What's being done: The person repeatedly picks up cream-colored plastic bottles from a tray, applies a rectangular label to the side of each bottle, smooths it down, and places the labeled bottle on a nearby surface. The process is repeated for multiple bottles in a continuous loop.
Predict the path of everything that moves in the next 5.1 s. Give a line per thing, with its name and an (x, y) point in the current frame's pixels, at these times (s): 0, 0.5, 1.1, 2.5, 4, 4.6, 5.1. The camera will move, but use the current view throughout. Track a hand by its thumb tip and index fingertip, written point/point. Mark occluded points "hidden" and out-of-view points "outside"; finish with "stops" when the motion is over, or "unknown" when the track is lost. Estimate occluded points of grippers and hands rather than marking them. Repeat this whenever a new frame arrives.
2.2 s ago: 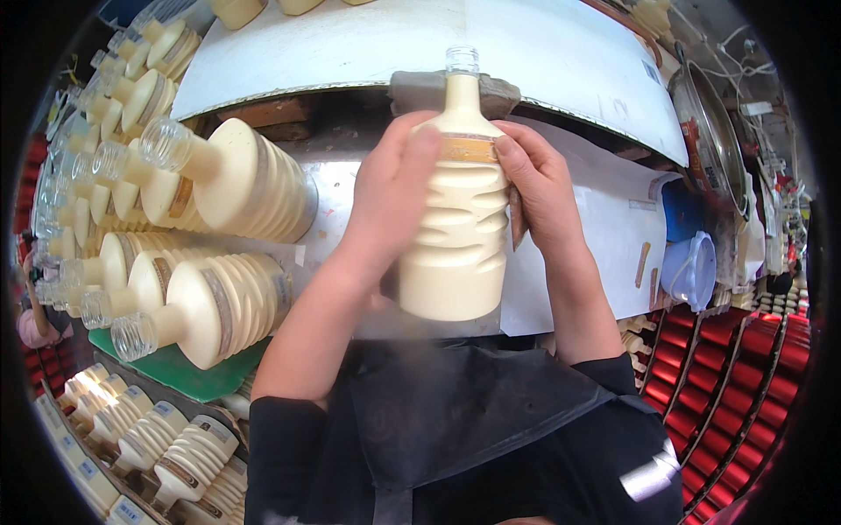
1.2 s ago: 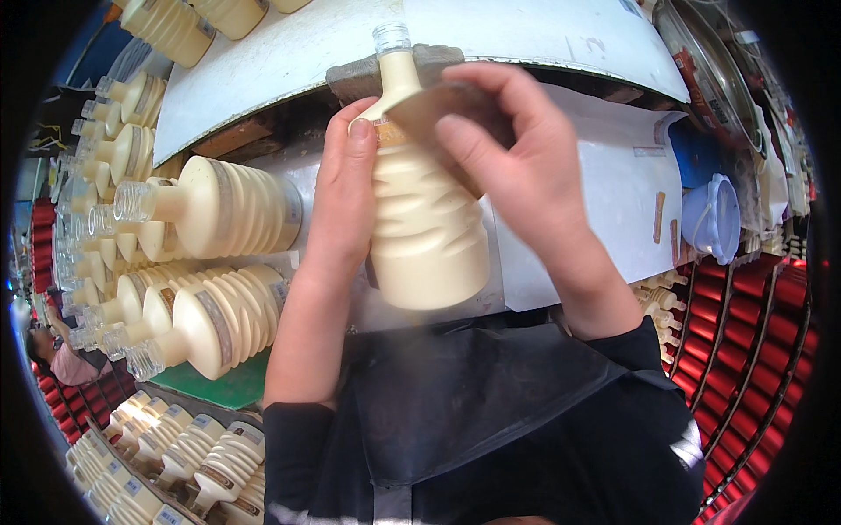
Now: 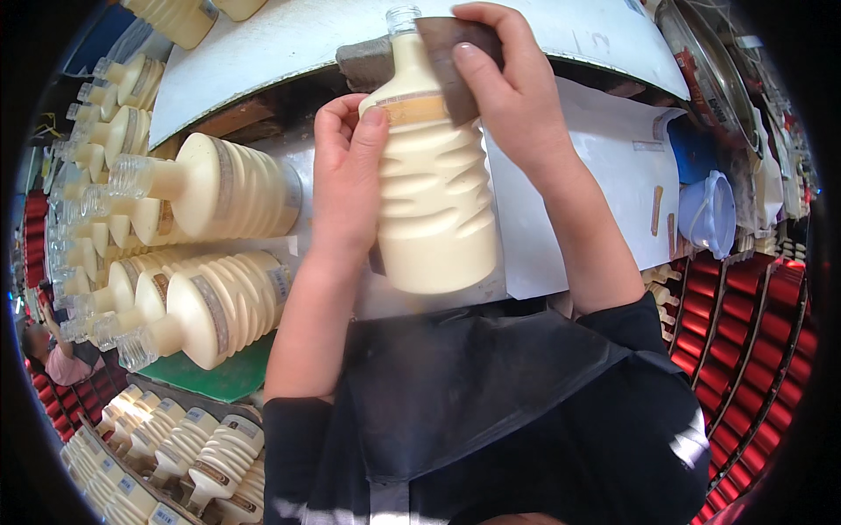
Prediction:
cream ribbed bottle: (428, 177) (428, 176) (430, 187) (431, 190) (403, 165) stops
brown flat scraper: (456, 63) (480, 62) (361, 43) hidden (595, 163) (643, 158) (667, 156)
left hand: (376, 105)/(372, 101) (350, 107)/(371, 100) (347, 109)/(388, 95) (413, 166)/(366, 103) (379, 207)/(337, 152) (371, 211)/(335, 158) (373, 204)/(340, 152)
right hand: (461, 47)/(462, 13) (484, 50)/(488, 16) (384, 56)/(375, 15) (386, 71)/(388, 36) (599, 126)/(585, 124) (663, 120)/(668, 115) (678, 125)/(676, 114)

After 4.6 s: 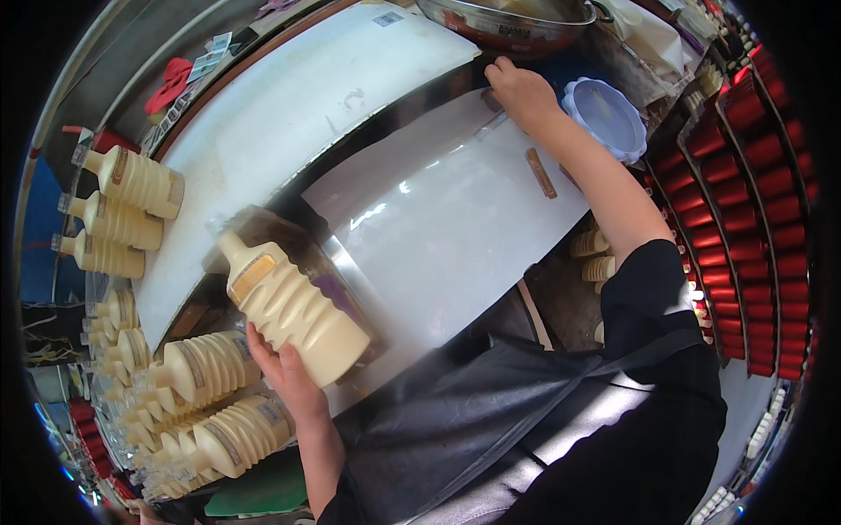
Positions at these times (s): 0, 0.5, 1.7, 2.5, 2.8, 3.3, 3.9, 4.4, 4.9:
brown flat scraper: (488, 144) (525, 114) hidden (541, 72) (548, 19) (527, 91) (448, 297) (412, 366) (426, 354)
clear label with gold crest: (493, 101) (495, 92) (493, 93) (506, 47) outside (440, 79) (316, 309) (327, 345) (331, 341)
left hand: (284, 345)/(253, 319) (283, 340)/(253, 314) (276, 340)/(252, 314) (287, 339)/(254, 313) (289, 342)/(256, 317) (283, 347)/(261, 320) (279, 344)/(271, 317) (312, 345)/(282, 326) (292, 361)/(282, 330)
right hand: (498, 86)/(497, 78) (511, 77)/(502, 70) (514, 84)/(505, 81) (515, 29)/(520, 26) outside (530, 13)/(537, 7) (336, 253)/(337, 246) (353, 321)/(357, 319) (353, 310)/(355, 288)

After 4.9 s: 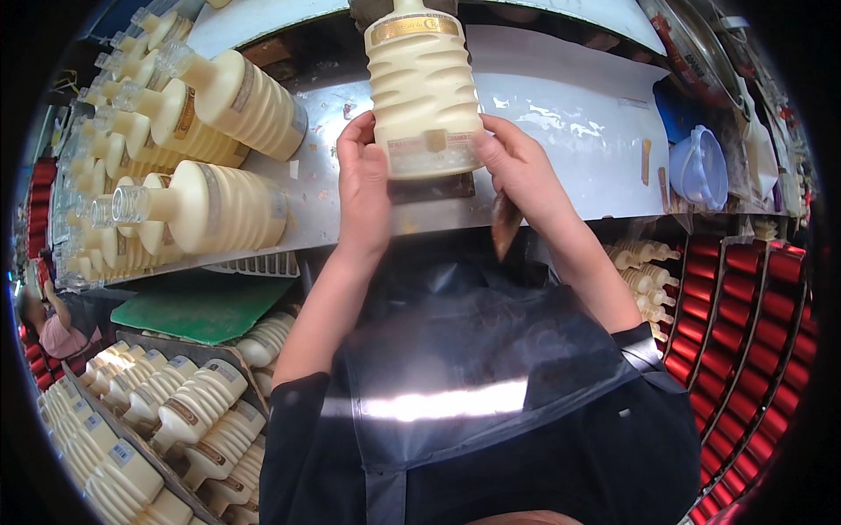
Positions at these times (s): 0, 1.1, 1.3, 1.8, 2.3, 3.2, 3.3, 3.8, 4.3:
brown flat scraper: (505, 223) (501, 223) (515, 220) (508, 227) (520, 214) (520, 239) (520, 240) (508, 230) (505, 230)
clear label with gold crest: (435, 146) (437, 147) (436, 148) (436, 147) (461, 141) (411, 148) (411, 147) (431, 147) (435, 147)
left hand: (376, 141)/(372, 111) (405, 138)/(374, 112) (381, 143)/(373, 109) (388, 151)/(374, 113) (435, 173)/(388, 118) (408, 172)/(369, 125) (405, 173)/(366, 125) (394, 149)/(373, 125) (411, 144)/(375, 125)
right hand: (475, 134)/(470, 123) (461, 138)/(459, 130) (476, 133)/(461, 126) (472, 135)/(461, 120) (506, 115)/(479, 132) (508, 162)/(476, 125) (508, 162)/(476, 126) (463, 140)/(466, 116) (458, 146)/(469, 120)

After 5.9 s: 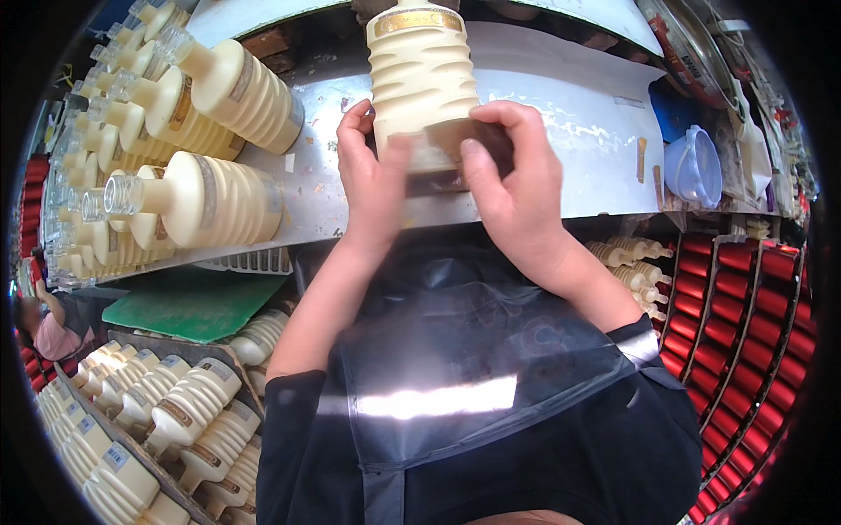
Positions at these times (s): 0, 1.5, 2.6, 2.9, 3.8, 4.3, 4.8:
brown flat scraper: (469, 144) (439, 142) (494, 154) (500, 143) (470, 136) (432, 161) (484, 151)
clear label with gold crest: (420, 148) (470, 127) (432, 144) (428, 143) (441, 139) (465, 131) (433, 140)
left hand: (394, 128)/(371, 104) (434, 158)/(397, 111) (389, 133)/(375, 102) (373, 130)/(370, 100) (432, 168)/(380, 113) (431, 156)/(397, 111) (426, 161)/(370, 107)
right hand: (466, 154)/(470, 121) (458, 200)/(439, 177) (496, 143)/(500, 127) (504, 137)/(510, 116) (496, 166)/(493, 150) (458, 206)/(436, 181) (480, 135)/(491, 119)

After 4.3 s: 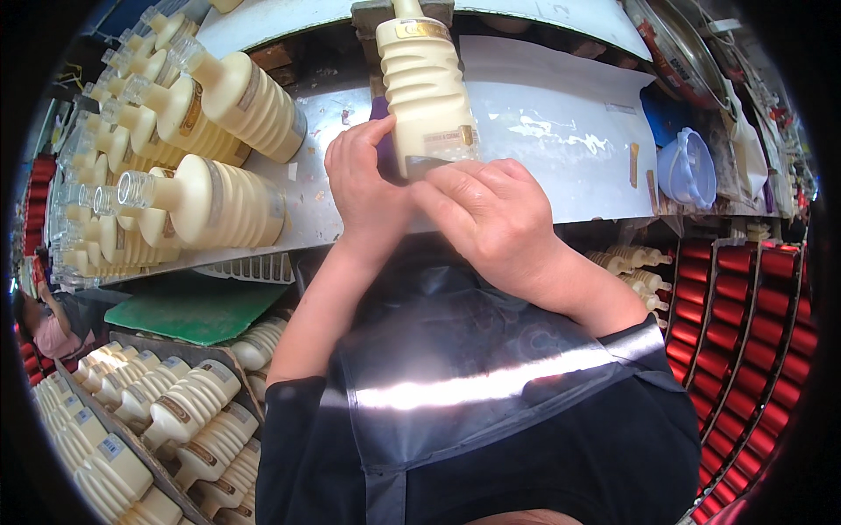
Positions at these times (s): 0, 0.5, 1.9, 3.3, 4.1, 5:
cream ribbed bottle: (427, 89) (415, 90) (414, 94) (411, 96) (415, 98) (418, 100)
brown flat scraper: (424, 165) (475, 157) (431, 174) (483, 212) (490, 204) (486, 219)
clear label with gold crest: (457, 139) (428, 149) hidden (414, 155) (424, 154) (429, 154)
left hand: (426, 164)/(393, 120) (421, 168)/(368, 118) (390, 143)/(376, 112) (434, 154)/(365, 94) (398, 143)/(357, 105) (424, 165)/(371, 115)
right hand: (450, 208)/(427, 184) (471, 142)/(481, 127) (445, 160)/(448, 139) (448, 150)/(440, 139) (458, 145)/(444, 132) (439, 164)/(450, 135)

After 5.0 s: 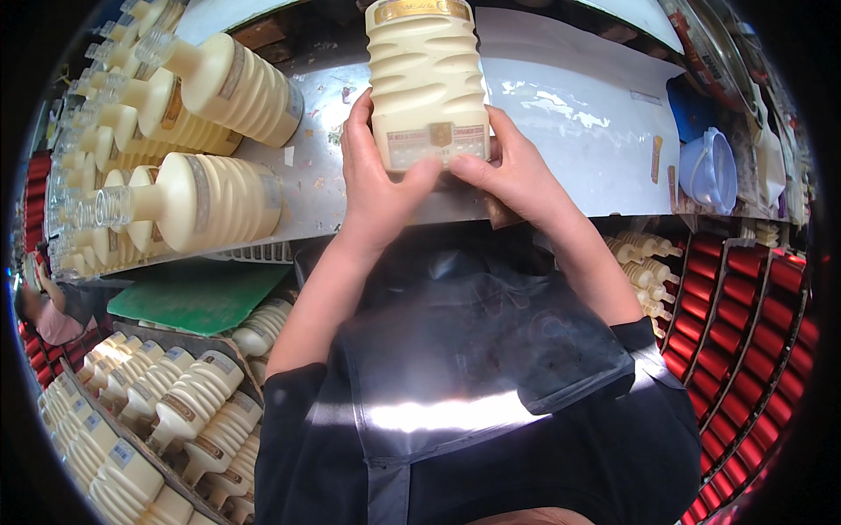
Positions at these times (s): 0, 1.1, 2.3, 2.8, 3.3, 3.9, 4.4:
brown flat scraper: (499, 213) (491, 213) (497, 204) (498, 199) (508, 213) (522, 204) (521, 192)
clear label with gold crest: (439, 139) (441, 138) (437, 138) (436, 139) (410, 144) (439, 139) (474, 134)
left hand: (433, 153)/(374, 94) (418, 145)/(379, 89) (376, 129)/(370, 93) (394, 127)/(365, 90) (375, 124)/(363, 87) (437, 168)/(355, 97) (454, 162)/(393, 102)
right hand: (450, 153)/(462, 117) (441, 153)/(468, 110) (489, 125)/(462, 108) (491, 109)/(457, 112) (489, 132)/(459, 104) (509, 128)/(483, 113) (510, 120)/(478, 121)

